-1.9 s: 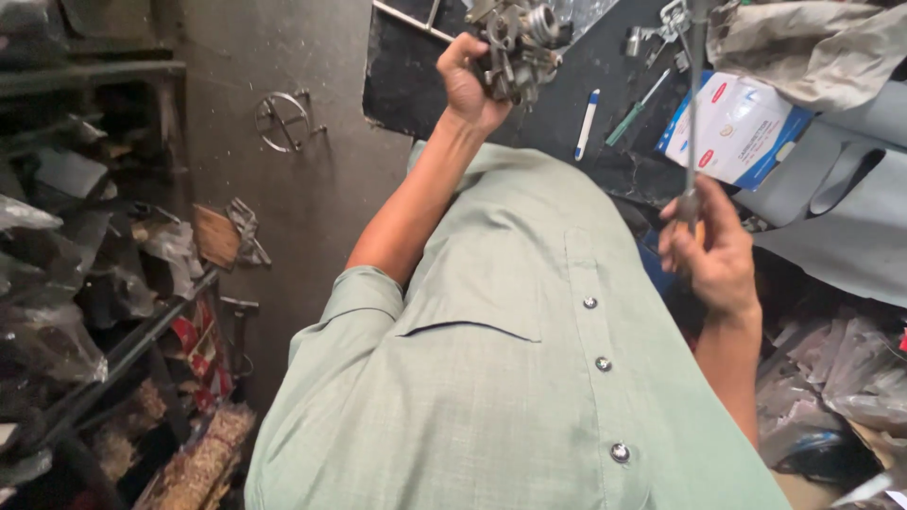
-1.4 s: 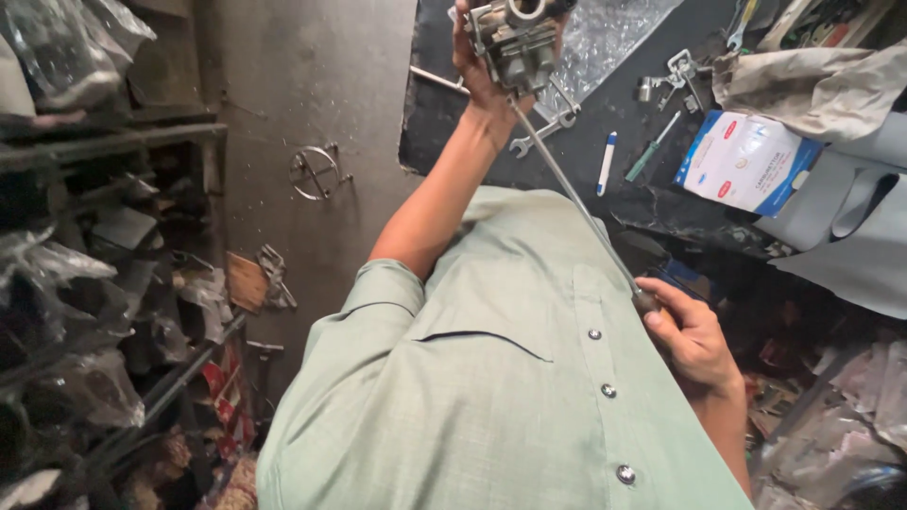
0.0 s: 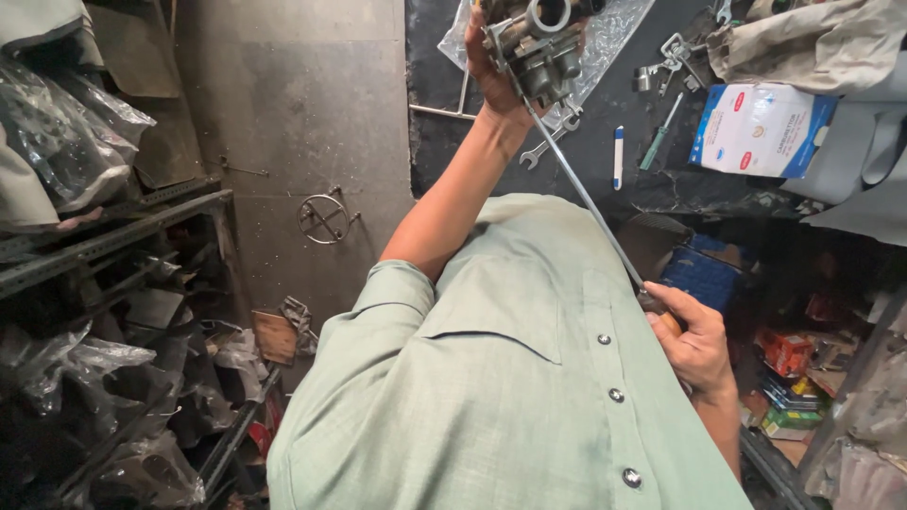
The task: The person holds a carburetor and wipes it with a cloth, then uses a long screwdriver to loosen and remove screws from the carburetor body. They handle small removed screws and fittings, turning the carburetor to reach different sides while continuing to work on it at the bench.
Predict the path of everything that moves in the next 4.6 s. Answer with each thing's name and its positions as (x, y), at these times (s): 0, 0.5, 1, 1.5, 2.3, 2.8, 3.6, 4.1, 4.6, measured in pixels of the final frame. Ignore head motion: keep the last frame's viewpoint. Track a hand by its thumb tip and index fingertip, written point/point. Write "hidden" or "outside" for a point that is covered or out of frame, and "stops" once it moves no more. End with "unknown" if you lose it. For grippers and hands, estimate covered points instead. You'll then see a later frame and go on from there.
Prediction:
metal carburetor: (539, 45) (533, 39) (525, 57) (524, 68) (521, 65) (516, 63) (504, 64) (511, 74) (511, 78)
long orange-handled screwdriver: (604, 227) (620, 226) (613, 225) (594, 229) (605, 221) (597, 220) (584, 224) (591, 231) (590, 233)
left hand: (466, 28)/outside (460, 20)/outside (483, 59)/outside (459, 39)/outside (455, 44)/outside (452, 40)/outside (442, 35)/outside (450, 48)/(510, 3) (452, 51)/(511, 8)
right hand: (647, 317)/(645, 289) (679, 302)/(683, 278) (698, 285)/(678, 276) (664, 283)/(647, 273) (679, 279)/(680, 258) (665, 283)/(664, 262) (677, 279)/(647, 279) (682, 279)/(647, 279) (661, 287)/(642, 286)

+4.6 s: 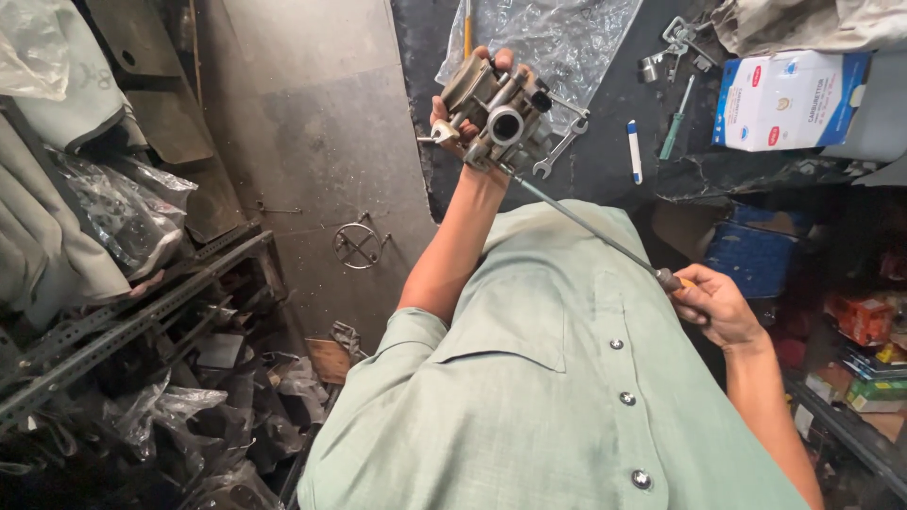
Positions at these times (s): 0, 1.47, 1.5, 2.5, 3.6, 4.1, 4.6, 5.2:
metal carburetor: (495, 115) (495, 121) (496, 120) (490, 129) (488, 127) (484, 127) stops
left hand: (435, 101)/(484, 52) (433, 110)/(479, 60) (434, 110)/(481, 60) (432, 118)/(477, 71) (429, 116)/(474, 69) (429, 113)/(472, 67) (419, 111)/(465, 65) (421, 113)/(464, 67)
right hand: (686, 284)/(668, 285) (694, 279)/(676, 273) (693, 280)/(679, 269) (701, 278)/(684, 265) (714, 269)/(701, 258) (709, 276)/(685, 268) (717, 266)/(684, 266) (709, 276)/(701, 262)

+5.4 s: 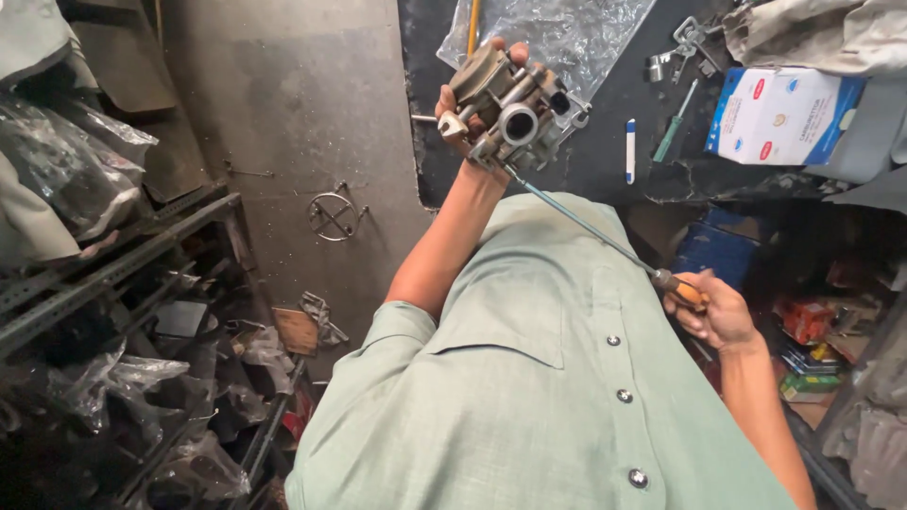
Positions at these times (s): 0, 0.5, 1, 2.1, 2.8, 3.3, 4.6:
metal carburetor: (505, 108) (535, 134) (552, 142) (539, 90) (638, 115) (658, 136) (583, 128)
long orange-handled screwdriver: (604, 238) (618, 257) (637, 250) (728, 207) (788, 114) (805, 90) (814, 106)
left hand: (444, 90)/(501, 44) (469, 118)/(536, 68) (486, 125)/(552, 75) (502, 51)/(512, 62) (610, 80)/(581, 55) (649, 198)/(568, 101) (576, 140)/(589, 97)
right hand: (712, 276)/(675, 276) (706, 291)/(671, 289) (728, 264)/(698, 273) (710, 305)/(686, 299) (655, 166)/(681, 160) (720, 168)/(712, 152) (672, 203)/(701, 192)

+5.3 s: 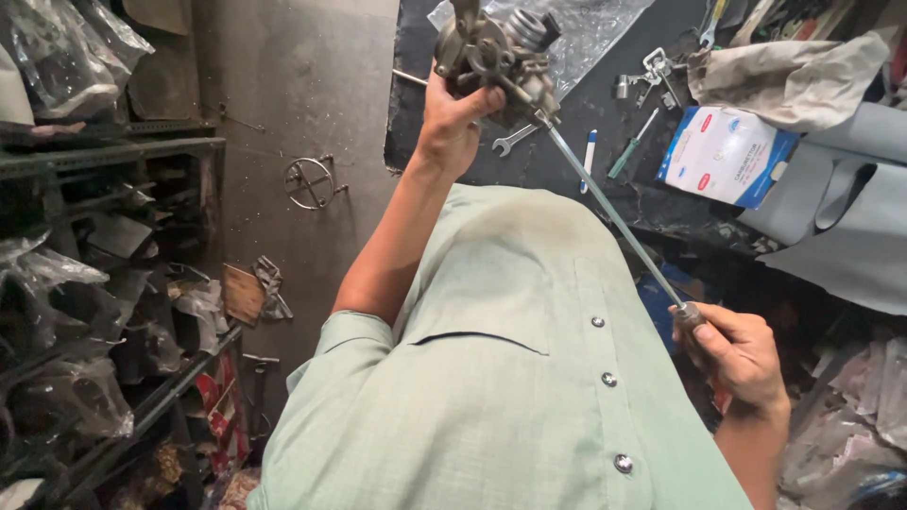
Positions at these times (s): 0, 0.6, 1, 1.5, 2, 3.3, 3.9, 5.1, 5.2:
metal carburetor: (499, 60) (471, 79) (454, 71) (471, 97) (466, 89) hidden (464, 87) stops
long orange-handled screwdriver: (632, 241) (636, 229) (655, 176) (652, 168) (647, 179) (669, 167) (680, 188) (651, 188) (654, 187)
left hand: (498, 94)/(479, 42) (483, 128)/(440, 25) (466, 101)/(419, 48) (488, 114)/(439, 88) (491, 103)/(422, 67) unknown
right hand: (700, 325)/(681, 311) (734, 311)/(695, 305) (794, 230)/(764, 232) (787, 222)/(759, 218) (737, 243)/(720, 230) (689, 252)/(680, 243) (680, 265)/(664, 270) (670, 259)/(657, 280) (669, 254)/(657, 277)

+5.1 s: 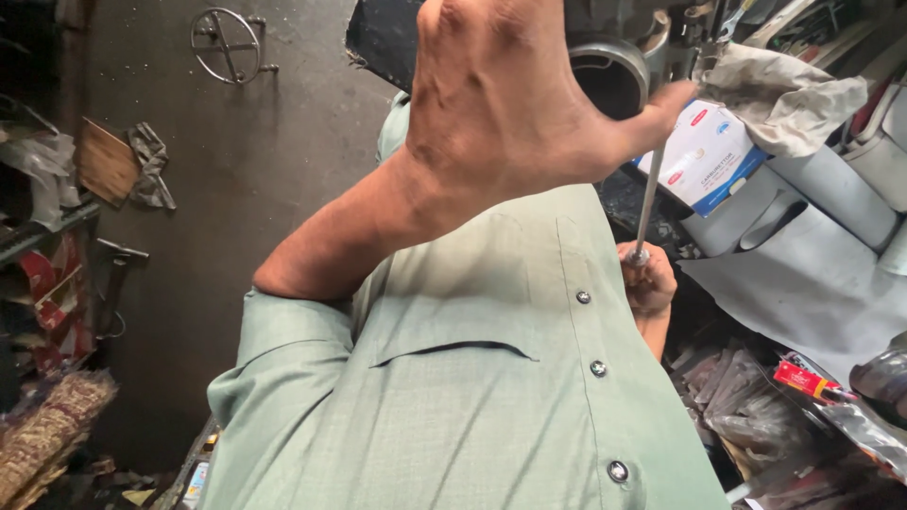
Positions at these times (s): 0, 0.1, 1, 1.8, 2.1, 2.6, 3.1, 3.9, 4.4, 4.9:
metal carburetor: (631, 40) (634, 39) (623, 44) (576, 48) (565, 115) (581, 150) (613, 86) (635, 86) (687, 84) (599, 53)
long orange-handled screwdriver: (652, 184) (655, 183) (654, 190) (674, 243) (702, 168) (692, 190) (691, 171) (720, 115) (782, 128) (691, 179)
left hand: (680, 90)/outside (679, 90)/outside (664, 89)/outside (563, 80)/outside (521, 69)/(643, 49) (552, 114)/(666, 106) (584, 57)/(640, 49) (616, 104)/(616, 25) (621, 142)/outside (582, 30)/(607, 21)
right hand: (646, 259)/(624, 274) (645, 254)/(624, 271) (651, 283)/(629, 278) (623, 296)/(612, 278) (617, 249)/(612, 241) (615, 244)/(607, 237) (638, 205)/(634, 198) (609, 173)/(659, 150) (645, 164)/(713, 127) (630, 232)/(638, 229)

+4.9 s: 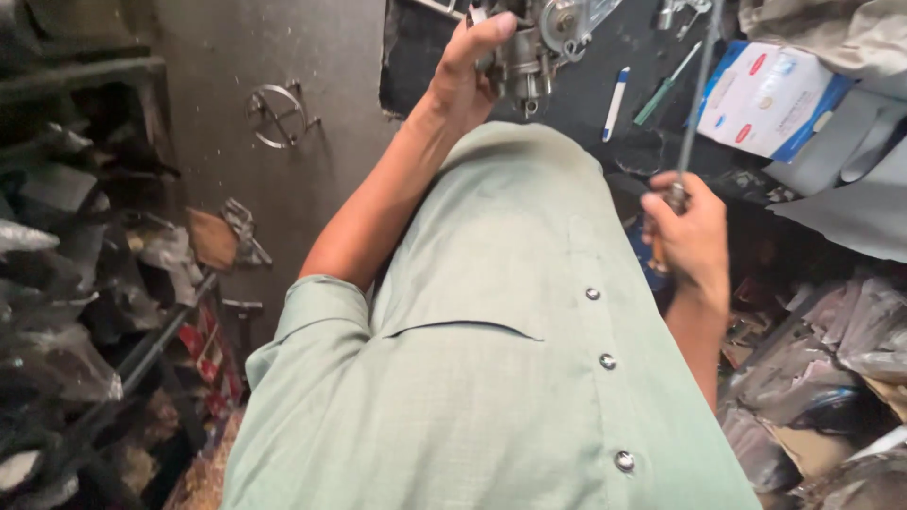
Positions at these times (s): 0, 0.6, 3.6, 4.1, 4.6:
metal carburetor: (533, 40) (497, 80) hidden hidden hidden
long orange-handled screwdriver: (693, 125) (618, 177) (601, 183) stops
left hand: (501, 28)/(535, 7) (477, 60)/(492, 64) unknown
right hand: (642, 197)/(652, 191) (682, 248)/(696, 207) (644, 217)/(648, 196) (647, 216)/(660, 195) (659, 212)/(657, 183)

